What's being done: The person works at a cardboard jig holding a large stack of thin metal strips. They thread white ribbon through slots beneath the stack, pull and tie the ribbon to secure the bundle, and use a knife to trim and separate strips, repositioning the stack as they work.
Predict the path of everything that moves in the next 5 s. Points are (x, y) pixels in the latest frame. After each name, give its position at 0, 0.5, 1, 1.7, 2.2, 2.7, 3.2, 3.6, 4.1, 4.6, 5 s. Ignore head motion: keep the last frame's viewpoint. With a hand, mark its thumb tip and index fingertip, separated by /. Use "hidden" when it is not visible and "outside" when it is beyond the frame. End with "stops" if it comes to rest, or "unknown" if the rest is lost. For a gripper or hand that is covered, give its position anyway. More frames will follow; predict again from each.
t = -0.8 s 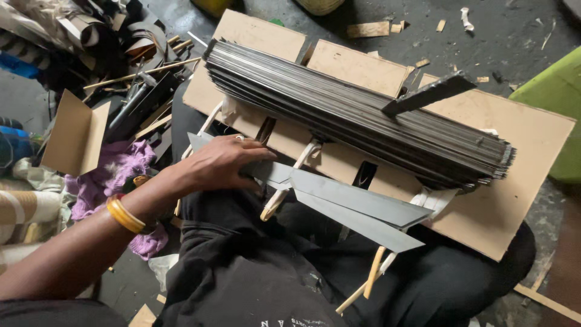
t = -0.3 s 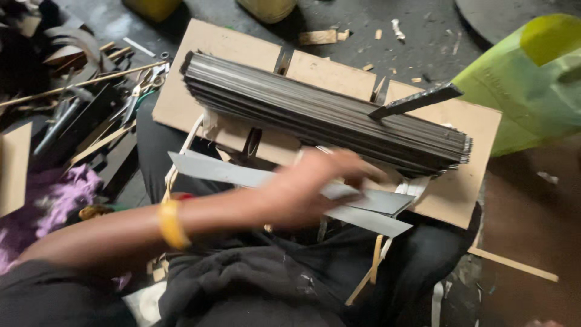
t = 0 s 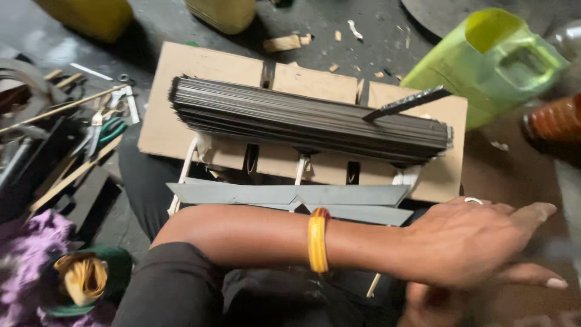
bunch of thin grey notched metal strips: (295, 194) (333, 197) (306, 207) (309, 204) (316, 199) (318, 191) (334, 192) (338, 196) (320, 201) (316, 198) (309, 198)
left hand: (547, 287)/(542, 205) (301, 193)/(321, 177) (267, 200)/(281, 180) (286, 207)/(283, 184) (296, 202)/(290, 182) (299, 196)/(295, 178) (300, 194)/(294, 179) (309, 202)/(307, 182) (316, 223)/(316, 191) (317, 215)/(314, 187) (311, 219)/(314, 190)
right hand: (441, 253)/(458, 231) (360, 238)/(373, 217) (307, 213)/(309, 185) (311, 208)/(314, 185) (319, 205)/(317, 188) (325, 209)/(321, 161) (351, 211)/(346, 210) (350, 212)/(351, 216) (344, 211)/(348, 217) (335, 209)/(344, 192) (324, 221)/(330, 192)

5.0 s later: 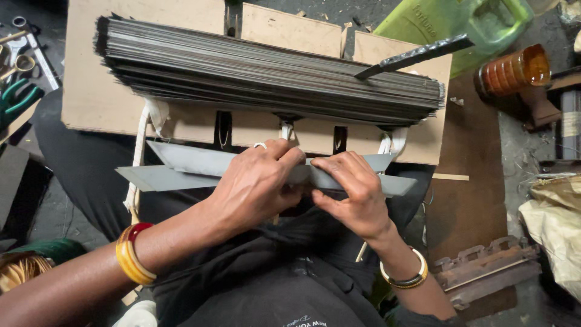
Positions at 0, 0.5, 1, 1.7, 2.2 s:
bunch of thin grey notched metal strips: (283, 165) (284, 165) (285, 165) (297, 162) (296, 121)
left hand: (294, 193)/(297, 160) (294, 192)/(289, 159) (297, 194)/(295, 163) (243, 143)/(255, 113) (106, 114)/(117, 93)
right hand: (309, 193)/(314, 161) (313, 185)/(321, 165) (318, 188)/(330, 170) (323, 163)/(327, 159) (316, 137)/(328, 139)

